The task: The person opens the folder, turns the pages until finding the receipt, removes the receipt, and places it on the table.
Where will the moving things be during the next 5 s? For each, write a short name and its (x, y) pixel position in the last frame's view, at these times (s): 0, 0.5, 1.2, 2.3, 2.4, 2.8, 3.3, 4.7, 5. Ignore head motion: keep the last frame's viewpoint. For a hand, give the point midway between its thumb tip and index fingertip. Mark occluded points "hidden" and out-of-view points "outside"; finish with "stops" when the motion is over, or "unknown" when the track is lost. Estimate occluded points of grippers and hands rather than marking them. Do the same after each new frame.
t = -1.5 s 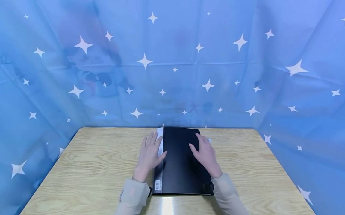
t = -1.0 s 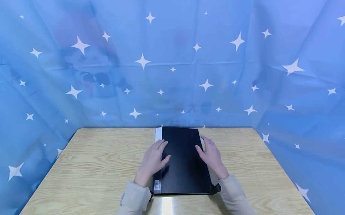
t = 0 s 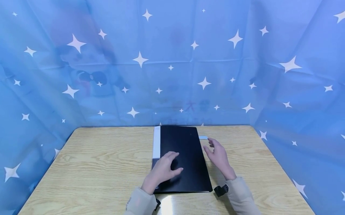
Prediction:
black folder: (180, 158) (180, 158) (180, 158) (179, 159) (179, 159) (179, 159) (179, 158) (172, 149) (169, 148)
left hand: (184, 161) (193, 171) (201, 185) (201, 185) (201, 185) (201, 185) (201, 183) (182, 169) (175, 167)

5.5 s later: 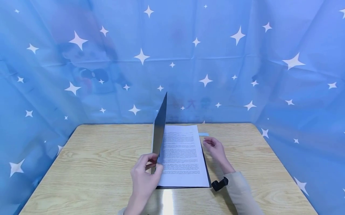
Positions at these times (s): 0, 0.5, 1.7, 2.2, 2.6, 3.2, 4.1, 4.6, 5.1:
black folder: (161, 146) (154, 150) (148, 151) (149, 152) (149, 153) (150, 154) stops
left hand: (162, 162) (151, 160) (122, 162) (102, 160) (92, 166) (89, 173) (92, 181) (97, 181) (104, 176)
right hand: (208, 141) (200, 145) (199, 148) stops

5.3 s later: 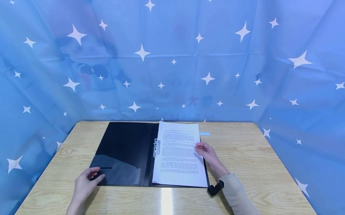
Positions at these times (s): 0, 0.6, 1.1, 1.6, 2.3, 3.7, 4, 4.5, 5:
right hand: (200, 147) (200, 147) (202, 144) (208, 128) (205, 125) (201, 123) (200, 124) (201, 131) (201, 137)

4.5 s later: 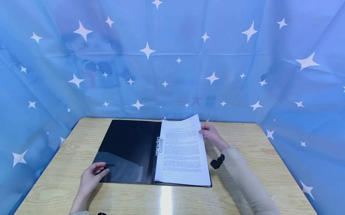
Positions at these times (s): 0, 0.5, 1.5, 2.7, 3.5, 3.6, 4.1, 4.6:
printed white page: (182, 150) (181, 150) (180, 147) (174, 145) (168, 144) (167, 144) (162, 143) (156, 147)
left hand: (110, 167) (111, 166) (110, 166) (110, 165) (110, 165) (110, 164) (118, 161) (131, 158)
right hand: (204, 131) (204, 137) (200, 135) (187, 128) (175, 125) (173, 125) (165, 126) (156, 127)

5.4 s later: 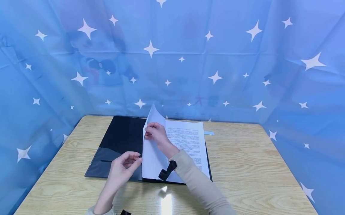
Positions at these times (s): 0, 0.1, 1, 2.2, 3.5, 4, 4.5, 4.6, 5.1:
printed white page: (154, 147) (154, 147) (152, 147) (145, 144) (144, 148) stops
left hand: (145, 158) (145, 159) (142, 161) (128, 156) (124, 161) (125, 161) stops
right hand: (150, 128) (149, 129) (147, 130) (158, 130) (187, 132) (196, 130) (202, 127) (203, 126) (208, 122)

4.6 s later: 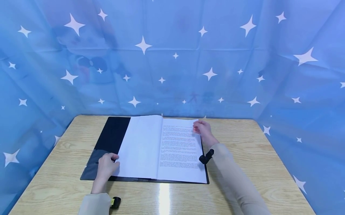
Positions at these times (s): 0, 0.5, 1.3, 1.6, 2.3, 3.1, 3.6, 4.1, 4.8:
right hand: (198, 123) (204, 119) (204, 116) (204, 116) (203, 116) (202, 118) (201, 121) (201, 123) (200, 125)

